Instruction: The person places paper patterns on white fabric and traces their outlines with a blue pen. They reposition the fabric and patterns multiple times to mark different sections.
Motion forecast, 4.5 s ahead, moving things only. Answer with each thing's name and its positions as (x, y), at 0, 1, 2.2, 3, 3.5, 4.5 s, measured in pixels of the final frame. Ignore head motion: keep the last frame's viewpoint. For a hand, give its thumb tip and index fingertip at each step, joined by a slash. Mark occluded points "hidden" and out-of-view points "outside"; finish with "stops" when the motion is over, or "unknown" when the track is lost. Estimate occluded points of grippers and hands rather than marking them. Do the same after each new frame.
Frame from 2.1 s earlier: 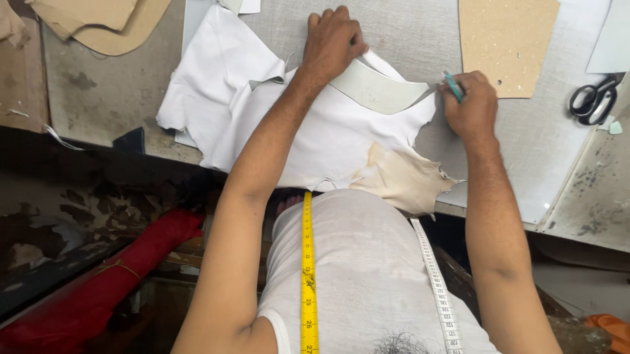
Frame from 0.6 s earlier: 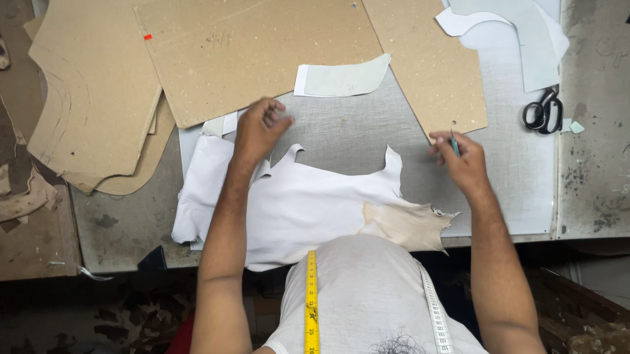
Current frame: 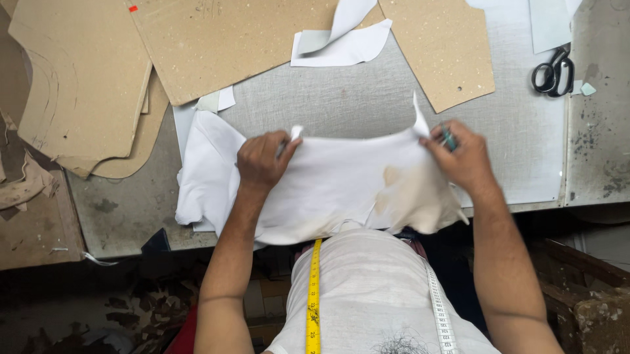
large white fabric with beige patch: (320, 184) (291, 138) stops
teal pen-like tool: (448, 139) (479, 114) (474, 136) stops
curved pale grey pattern piece: (315, 39) (315, 39) (600, 54) outside outside outside
small white cut fabric piece: (351, 14) outside (446, 117) (515, 0) outside outside
left hand: (298, 139)/(284, 138) outside (436, 91)/(446, 81) (504, 17)/(499, 11) outside outside
right hand: (424, 141)/(431, 140) (474, 119)/(492, 105) (462, 93)/(444, 89) (549, 40)/(558, 6) outside outside

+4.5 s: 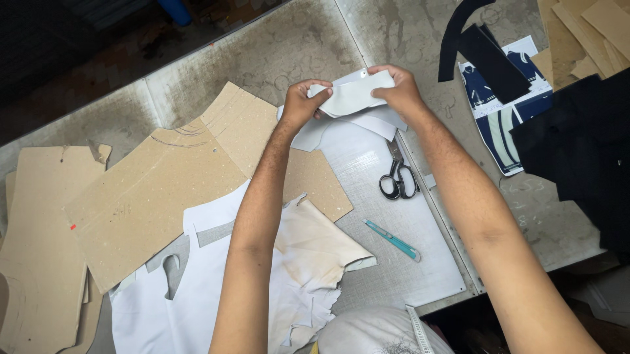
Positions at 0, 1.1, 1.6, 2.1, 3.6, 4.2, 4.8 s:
large white fabric with beige patch: (246, 275) (246, 275) (227, 311) (228, 309) outside stops
curved white pattern piece with grey back: (215, 211) (215, 211) (215, 211) (215, 211) (207, 227) outside (240, 300)
left hand: (329, 88)/(325, 81) outside outside outside (229, 222)/(220, 216) outside (210, 339)/(194, 324)
right hand: (374, 92)/(371, 69) (340, 294)/(337, 281) (292, 341)/(288, 326) (339, 301)/(343, 291) (287, 348)/(286, 335) outside (250, 322)/(243, 304)

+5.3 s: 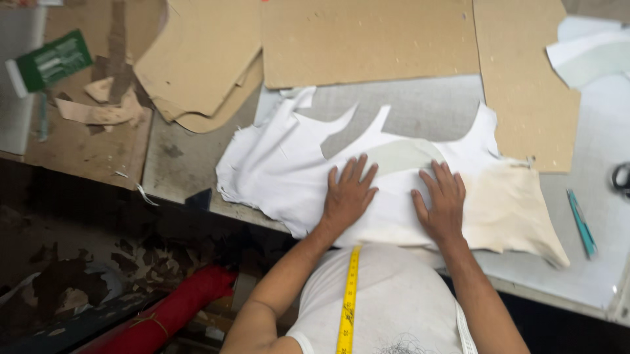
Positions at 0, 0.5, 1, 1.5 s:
curved white pattern piece with grey back: (399, 156) (384, 154) (388, 164) (397, 169)
left hand: (377, 190)/(374, 165) (392, 188)/(391, 163) (384, 196)/(377, 168) (377, 218)/(375, 202)
right hand: (414, 188)/(421, 169) (421, 193)/(421, 187) (416, 189)/(423, 175) (401, 188)/(404, 172)

